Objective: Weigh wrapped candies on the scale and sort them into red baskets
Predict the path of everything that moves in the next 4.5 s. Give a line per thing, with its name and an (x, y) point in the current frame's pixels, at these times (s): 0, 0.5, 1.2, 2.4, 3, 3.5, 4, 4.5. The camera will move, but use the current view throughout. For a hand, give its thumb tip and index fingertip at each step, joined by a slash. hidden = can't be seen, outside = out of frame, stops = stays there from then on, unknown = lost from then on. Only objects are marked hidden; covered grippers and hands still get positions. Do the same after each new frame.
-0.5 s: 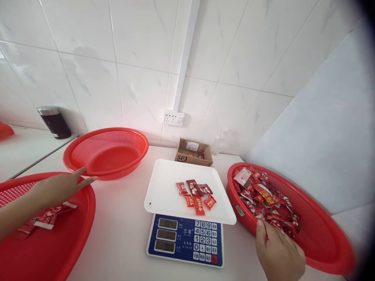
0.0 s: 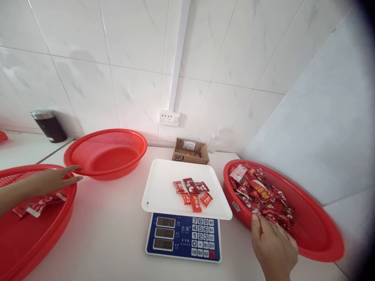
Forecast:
red plastic basket: (37, 209) (38, 181) stops
small red wrapped candy: (179, 187) (179, 187) (181, 187) (103, 171) stops
bunch of maroon and orange candies: (188, 190) (188, 190) (188, 190) (177, 179) (190, 181) (167, 169) (130, 158) hidden
bunch of maroon and orange candies: (202, 195) (202, 195) (202, 195) (192, 186) (208, 185) (202, 200) (201, 194) (200, 183)
right hand: (255, 217)/(257, 215) (255, 216)/(256, 215) (256, 216)/(256, 216) (196, 194)/(189, 181) (206, 188)/(201, 183) (194, 205)/(193, 193) (195, 201)/(194, 192) (195, 176)/(196, 176)

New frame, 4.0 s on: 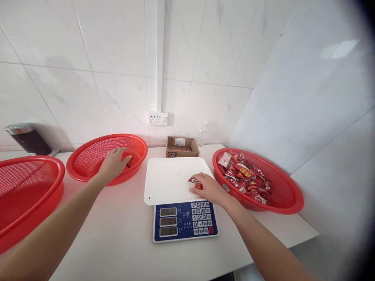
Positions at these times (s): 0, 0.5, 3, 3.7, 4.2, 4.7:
bunch of maroon and orange candies: (196, 183) (194, 173) hidden hidden hidden hidden
left hand: (133, 155)/(130, 150) (183, 167)/(190, 173) (134, 184)/(136, 181) stops
right hand: (191, 189)/(190, 182) (188, 166)/(189, 167) unknown

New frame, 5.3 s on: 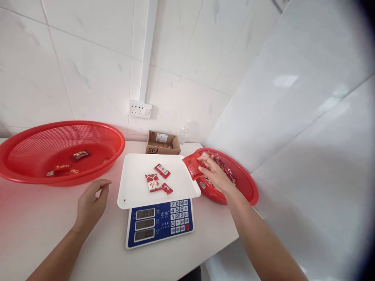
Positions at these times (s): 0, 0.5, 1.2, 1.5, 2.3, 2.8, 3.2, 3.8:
large plain red candy packet: (193, 165) (175, 179) stops
dark red and white candy: hidden hidden hidden (214, 177) (185, 174) stops
right hand: (199, 167)/(195, 160) (205, 178)/(206, 174) (208, 185)/(207, 185) (213, 180)/(212, 177) (195, 173)/(194, 167) (211, 179)/(210, 173) (211, 181)/(210, 179) (217, 193)/(216, 187)

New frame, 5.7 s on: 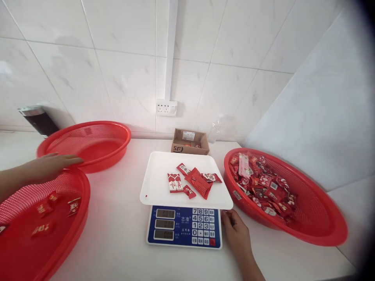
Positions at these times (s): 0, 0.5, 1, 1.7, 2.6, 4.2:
red plastic basket: hidden (20, 228) (11, 189) stops
bunch of red and white candies: (179, 181) (179, 181) (179, 181) (183, 176) (114, 156) (114, 156)

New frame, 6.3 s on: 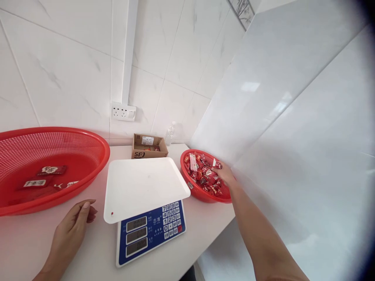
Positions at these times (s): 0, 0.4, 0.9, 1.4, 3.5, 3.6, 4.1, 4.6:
handful of red wrapped candies: hidden (206, 160) (162, 176) (161, 183) (156, 187) stops

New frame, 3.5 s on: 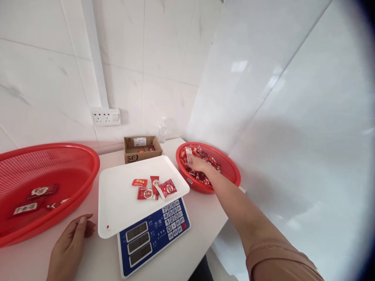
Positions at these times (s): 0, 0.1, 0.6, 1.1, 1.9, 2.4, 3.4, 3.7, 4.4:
red patterned candy packet: hidden hidden hidden hidden hidden (184, 162) (156, 175) stops
left hand: (83, 218)/(88, 218) (84, 218)/(88, 218) (85, 218)/(88, 216) (84, 218)/(87, 217) (87, 219)/(89, 217) (89, 218)/(91, 217) (89, 218)/(93, 218) stops
right hand: (185, 162)/(186, 154) (185, 163)/(185, 154) (184, 163)/(179, 155) (186, 165)/(179, 161) (183, 164)/(178, 157) (184, 163)/(184, 164) (154, 198)/(147, 185) (171, 187)/(167, 178) (193, 192)/(191, 195)

